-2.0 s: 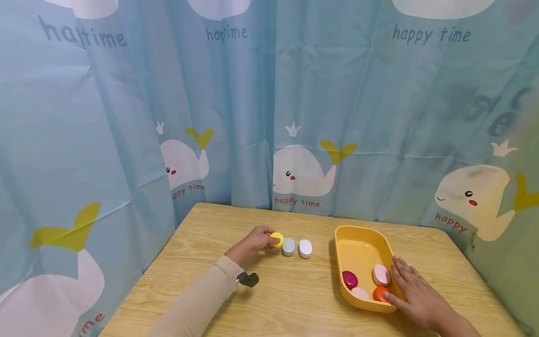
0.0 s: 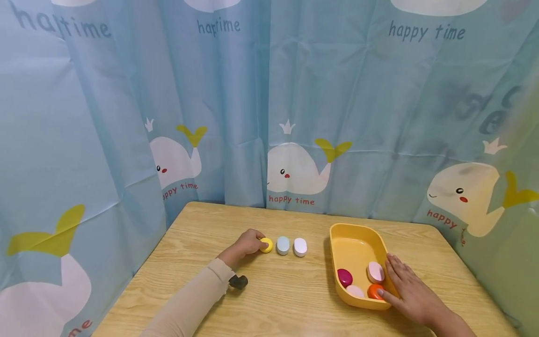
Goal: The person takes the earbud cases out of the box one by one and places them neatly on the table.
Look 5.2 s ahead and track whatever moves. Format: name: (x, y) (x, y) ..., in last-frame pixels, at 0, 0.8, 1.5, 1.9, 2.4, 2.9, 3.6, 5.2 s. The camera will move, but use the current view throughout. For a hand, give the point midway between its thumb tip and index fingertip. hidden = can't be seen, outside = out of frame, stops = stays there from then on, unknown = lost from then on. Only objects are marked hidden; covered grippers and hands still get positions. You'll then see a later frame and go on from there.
left hand: (266, 244) (264, 240) (290, 229) (309, 230) (333, 235) (350, 248) (362, 255) (382, 279)

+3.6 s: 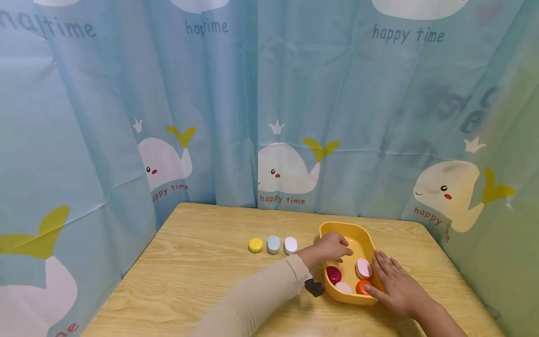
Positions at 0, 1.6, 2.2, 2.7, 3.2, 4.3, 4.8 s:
pink oval earbud case: (364, 269) (366, 269) (366, 269) (367, 269) (366, 266) (344, 251) (328, 247)
left hand: (351, 252) (370, 275) (367, 271) (368, 269) (366, 266) (344, 251) (328, 248)

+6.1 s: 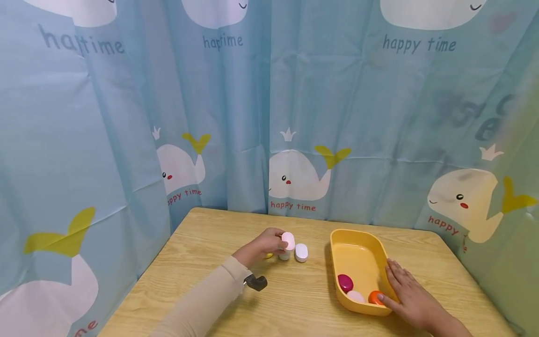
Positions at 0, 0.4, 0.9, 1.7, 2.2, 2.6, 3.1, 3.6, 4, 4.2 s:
pink oval earbud case: (288, 241) (278, 240) (264, 242) (249, 244) stops
left hand: (289, 243) (279, 241) (264, 242) (249, 244) (248, 245) (247, 247) (246, 251) (245, 252) (248, 234) (259, 232)

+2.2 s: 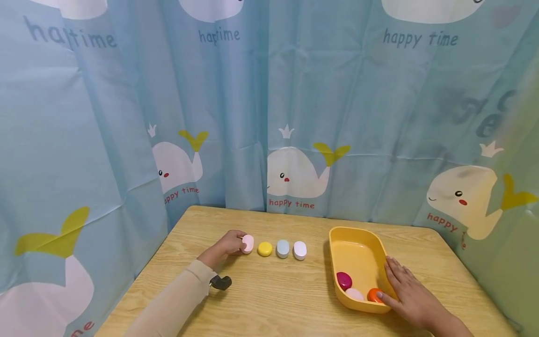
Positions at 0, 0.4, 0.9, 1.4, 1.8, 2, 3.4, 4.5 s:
left hand: (246, 244) (246, 245) (244, 250) (244, 251) (246, 232) (257, 230) (316, 248) (348, 255)

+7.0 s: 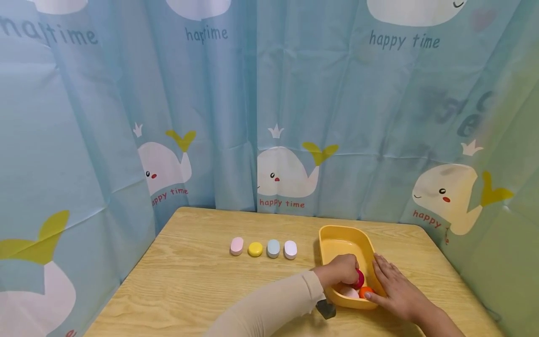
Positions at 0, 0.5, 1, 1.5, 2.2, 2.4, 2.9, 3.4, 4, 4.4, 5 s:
magenta round earbud case: hidden (358, 273) (354, 269) (340, 266) (315, 271) (311, 272) (297, 272) (290, 277) stops

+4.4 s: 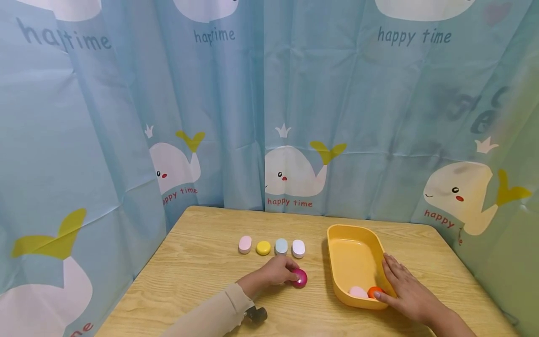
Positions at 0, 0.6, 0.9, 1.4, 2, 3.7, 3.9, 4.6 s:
left hand: (299, 277) (298, 266) (307, 258) (334, 261) (355, 273) unknown

